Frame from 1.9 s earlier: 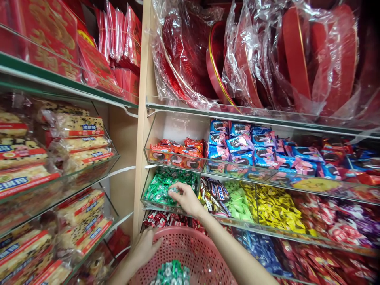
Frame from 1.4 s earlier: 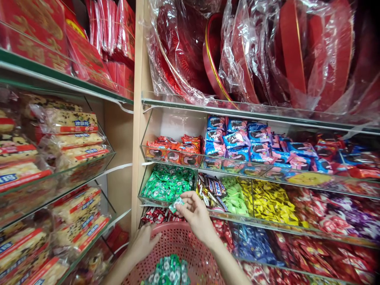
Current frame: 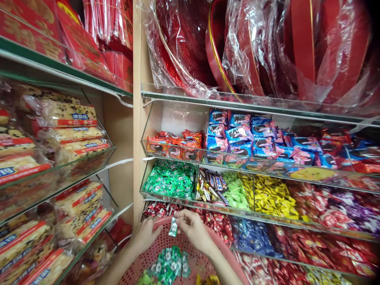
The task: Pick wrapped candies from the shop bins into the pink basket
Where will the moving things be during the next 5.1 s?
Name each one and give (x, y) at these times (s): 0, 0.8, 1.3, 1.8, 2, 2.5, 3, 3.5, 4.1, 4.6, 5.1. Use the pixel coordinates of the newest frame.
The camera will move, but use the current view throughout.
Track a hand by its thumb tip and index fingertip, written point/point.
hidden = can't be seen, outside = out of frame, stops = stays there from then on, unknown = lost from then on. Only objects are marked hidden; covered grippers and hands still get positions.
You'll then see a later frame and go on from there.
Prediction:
green wrapped candy: hidden hidden hidden hidden hidden (176, 189) (170, 233) hidden hidden hidden hidden
right hand: (174, 218)/(174, 220) (179, 246)/(173, 242) (184, 190)/(179, 194) (181, 193)/(179, 195) (181, 189)/(179, 191) (176, 186)/(177, 185) (173, 234)/(174, 231) (180, 247)/(179, 247) (172, 215)/(169, 217) (175, 181)/(173, 181) (175, 177)/(173, 179)

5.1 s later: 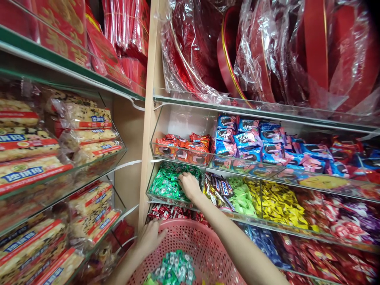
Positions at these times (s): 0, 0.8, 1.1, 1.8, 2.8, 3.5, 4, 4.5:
pink perforated basket: (183, 259) (185, 264) (184, 267) (184, 265) (184, 264) (184, 268) (184, 263) (184, 262)
green wrapped candy: hidden (181, 199) (181, 254) hidden hidden hidden hidden hidden
green wrapped candy: hidden hidden hidden hidden hidden (182, 198) (184, 212) (185, 216)
right hand: (181, 180)/(180, 181) (184, 199)/(183, 201) (188, 262)/(185, 265) (192, 248)/(185, 246) (184, 193)/(181, 192) (185, 194)/(185, 197) (189, 211)/(187, 211) (189, 219)/(192, 216)

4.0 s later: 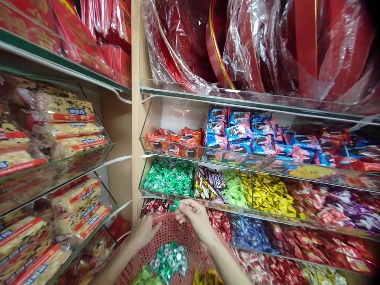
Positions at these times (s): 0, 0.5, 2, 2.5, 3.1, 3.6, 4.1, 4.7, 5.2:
pink perforated basket: (177, 255) (177, 254) (177, 246) (176, 248) (177, 251) (177, 258) (177, 261) stops
green wrapped candy: hidden hidden hidden hidden (166, 181) (171, 205) (173, 240) hidden hidden
right hand: (179, 205)/(178, 205) (179, 213)/(183, 210) (174, 177)/(171, 177) (166, 179)/(162, 174) (169, 179)/(169, 181) (178, 204)/(178, 202) (174, 236)/(176, 237) (181, 240)/(179, 235) (183, 217)/(184, 215)

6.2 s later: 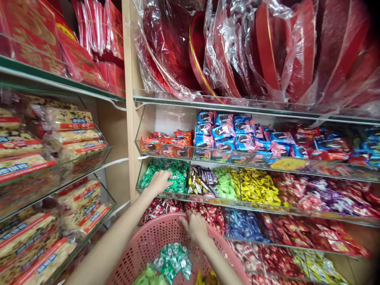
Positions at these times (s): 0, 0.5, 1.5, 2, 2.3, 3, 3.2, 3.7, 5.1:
pink perforated basket: (178, 256) (178, 261) (177, 270) (177, 263) (178, 260) (178, 259) (179, 260) (177, 267) (176, 268)
green wrapped candy: hidden hidden hidden hidden hidden hidden (176, 176) (178, 195) hidden
left hand: (172, 183)/(171, 180) (169, 173)/(170, 175) (176, 246)/(174, 248) (179, 194)/(180, 200) (172, 177)/(176, 173) (174, 180)/(178, 174) (175, 178)/(178, 172) (177, 198)/(182, 189) unknown
right hand: (182, 215)/(186, 214) (183, 218)/(187, 216) (183, 223)/(183, 217) (185, 221)/(186, 214) (190, 223)/(191, 214) (190, 221)/(191, 215) (191, 222)/(192, 214) (190, 222)/(191, 215) (187, 224)/(187, 216)

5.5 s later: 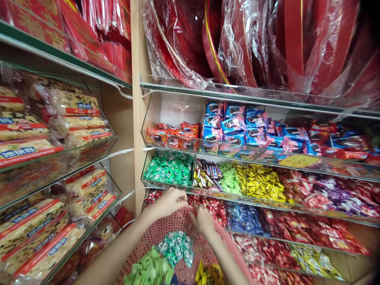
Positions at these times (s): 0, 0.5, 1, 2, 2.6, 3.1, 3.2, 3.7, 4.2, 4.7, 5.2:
pink perforated basket: (179, 251) (182, 249) (182, 250) (178, 257) (178, 259) (177, 254) (178, 254) (180, 249) (180, 251) (179, 259) (179, 264)
green wrapped candy: hidden hidden (172, 159) (183, 224) hidden hidden hidden hidden hidden hidden hidden
green wrapped candy: hidden hidden hidden hidden hidden hidden hidden hidden (174, 164) (186, 207) hidden
left hand: (186, 203)/(187, 206) (171, 163)/(172, 161) (172, 159)/(172, 159) (179, 220)/(183, 224) (177, 233)/(184, 239) (189, 216)/(190, 219) (191, 203)/(191, 206) (176, 166)/(172, 162) (174, 166)/(173, 163) (185, 211)/(184, 207) (179, 263)/(182, 253)

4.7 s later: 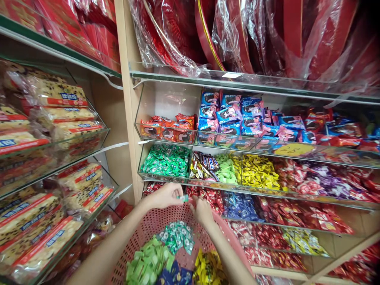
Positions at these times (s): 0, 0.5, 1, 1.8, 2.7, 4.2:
left hand: (182, 202)/(181, 198) (178, 249)/(181, 241) (178, 257)/(181, 247) (165, 163)/(170, 162) (174, 159)/(173, 159) (168, 238)/(171, 236)

